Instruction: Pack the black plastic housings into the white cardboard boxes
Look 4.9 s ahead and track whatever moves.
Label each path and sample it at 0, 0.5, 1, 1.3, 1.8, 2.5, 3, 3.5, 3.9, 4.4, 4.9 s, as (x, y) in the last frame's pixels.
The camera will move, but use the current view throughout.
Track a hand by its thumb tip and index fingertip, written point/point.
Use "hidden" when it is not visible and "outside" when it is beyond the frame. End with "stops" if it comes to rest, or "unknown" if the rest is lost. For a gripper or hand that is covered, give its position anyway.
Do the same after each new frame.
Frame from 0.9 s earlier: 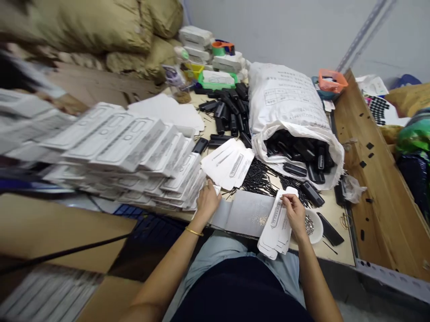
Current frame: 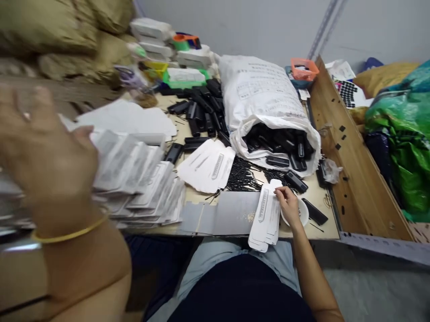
white cardboard box: (262, 216) (262, 216) (262, 216) (262, 216) (262, 216) (262, 216) (263, 214) (257, 205) (261, 207) (267, 222) (260, 208)
black plastic housing: (277, 162) (282, 161) (263, 160) (258, 180) (255, 184) (256, 186) (247, 182) (250, 179) stops
right hand: (279, 192)/(276, 192) (292, 201)/(288, 201) (289, 211)/(287, 213) (286, 198)/(285, 198) (273, 193)/(273, 192) (269, 197)/(270, 192) (274, 203)/(275, 189) (275, 184)/(278, 186) (278, 180)/(276, 178) (279, 188)/(278, 192) (272, 184)/(269, 186)

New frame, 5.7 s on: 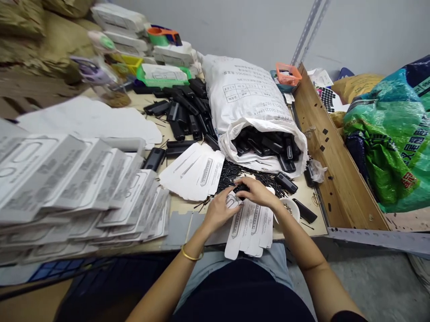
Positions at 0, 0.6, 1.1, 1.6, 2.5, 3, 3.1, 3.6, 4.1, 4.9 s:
white cardboard box: (232, 201) (223, 195) (224, 195) (236, 192) (239, 200) (239, 199) (240, 206) outside outside hidden
left hand: (239, 204)/(234, 188) (234, 196)/(223, 185) (232, 198)/(220, 182) (244, 200)/(234, 180) (246, 202)/(239, 186) (247, 202)/(235, 182) (246, 210)/(239, 194) (79, 150)/(8, 134) (64, 146)/outside (209, 178)/(199, 164)
right hand: (243, 188)/(240, 182) (246, 194)/(250, 192) (269, 190)/(271, 189) (248, 186)/(246, 186) (243, 192)/(241, 192) (241, 206)/(239, 197) (242, 204)/(241, 195) (251, 199)/(250, 193) (266, 200)/(263, 197) (284, 211)/(283, 211)

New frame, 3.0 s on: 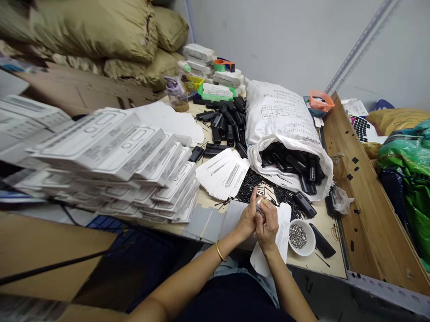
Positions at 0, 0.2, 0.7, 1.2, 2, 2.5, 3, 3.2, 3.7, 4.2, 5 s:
white cardboard box: (259, 206) (258, 213) (134, 131) (118, 128) hidden hidden hidden hidden hidden hidden hidden
black plastic housing: hidden hidden hidden hidden hidden hidden hidden hidden (272, 171) (267, 192) (267, 203)
left hand: (265, 210)/(257, 188) (262, 219)/(258, 201) (171, 139)/(142, 123) (167, 135)/(147, 108) (233, 180)/(228, 166) (249, 174)/(250, 162) (270, 160)/(271, 161) (269, 162)/(271, 162) (268, 173)/(274, 167) (264, 185)/(264, 181) (256, 192)/(264, 190)
right hand: (260, 212)/(259, 204) (261, 211)/(261, 203) (270, 208)/(269, 203) (284, 214)/(281, 210) (298, 232)/(297, 232) (297, 233)/(293, 235) (298, 228)/(293, 225) (301, 226)/(297, 224) (307, 220)/(305, 220) (293, 214)/(292, 213) (284, 216)/(281, 218)

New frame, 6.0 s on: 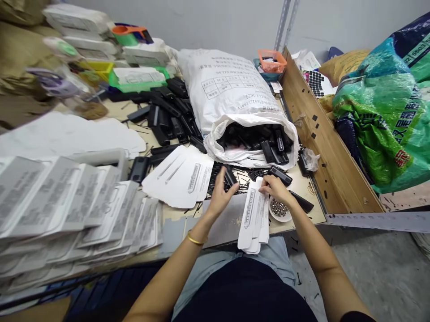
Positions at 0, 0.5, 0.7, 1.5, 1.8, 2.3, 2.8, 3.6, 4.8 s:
white cardboard box: (250, 215) (244, 209) (248, 216) (246, 217) (238, 223) (217, 192) (220, 192) (232, 198) (167, 233)
black plastic housing: (229, 178) (231, 173) (231, 173) (231, 173) (231, 173) (243, 168) hidden hidden hidden
left hand: (238, 184)/(228, 169) (247, 191)/(243, 176) (249, 194)/(244, 182) (241, 196)/(235, 181) (239, 213)/(234, 203) (221, 202)/(215, 184) (225, 199)/(215, 181) (239, 202)/(229, 185) (198, 198)/(187, 184)
right hand: (260, 188)/(264, 189) (257, 180)/(255, 175) (250, 183)/(247, 189) (252, 184)/(252, 184) (228, 182)/(226, 185) (248, 169)/(246, 174) (247, 177)/(248, 177) (232, 191)/(230, 189) (264, 196)/(262, 194)

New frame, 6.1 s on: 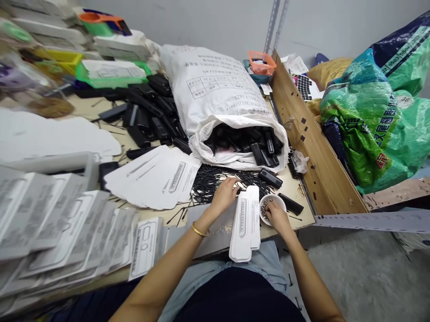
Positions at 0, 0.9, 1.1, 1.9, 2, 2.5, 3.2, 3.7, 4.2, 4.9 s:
white cardboard box: (242, 225) (242, 225) (242, 225) (242, 225) (242, 225) (242, 225) (240, 224) (231, 224) (229, 229) (231, 231)
black plastic housing: (238, 186) (229, 186) (224, 194) (223, 198) (223, 198) (220, 201) (214, 187) (227, 178) stops
left hand: (239, 187)/(243, 181) (232, 186)/(228, 177) (215, 188)/(219, 184) (218, 193)/(221, 185) (218, 193)/(220, 185) (217, 195)/(219, 188) (217, 185)/(211, 179) (236, 207)/(249, 203) (234, 206)/(227, 186) (229, 207)/(219, 186)
right hand: (270, 211)/(266, 211) (260, 201)/(258, 200) (248, 203)/(246, 202) (243, 204)/(241, 206) (243, 204)/(241, 206) (241, 208)/(240, 205) (254, 202)/(254, 196) (247, 185)/(252, 187) (236, 191)/(233, 193) (241, 190)/(239, 193)

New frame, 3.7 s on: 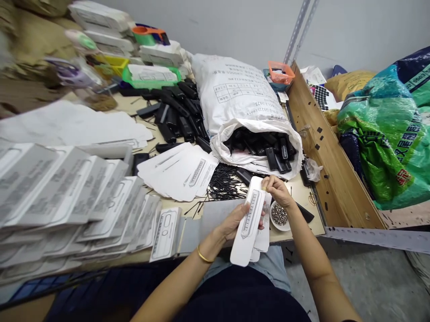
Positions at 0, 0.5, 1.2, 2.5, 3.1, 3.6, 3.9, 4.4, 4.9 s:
white cardboard box: (248, 221) (246, 226) (246, 227) (230, 193) (237, 192) (237, 201) (236, 202) (180, 215) (173, 213)
left hand: (253, 206)/(263, 204) (250, 205)/(243, 185) (244, 206)/(236, 184) (234, 202)/(225, 183) (241, 199)/(230, 180) (245, 205)/(232, 186) (241, 203)/(231, 189) (187, 221)/(175, 203) (175, 223)/(163, 210)
right hand: (264, 186)/(267, 189) (252, 191)/(249, 192) (256, 191)/(254, 194) (247, 189)/(246, 189) (248, 185)/(247, 183) (242, 194)/(238, 193) (239, 203)/(236, 195) (242, 207)/(240, 200) (254, 204)/(249, 200)

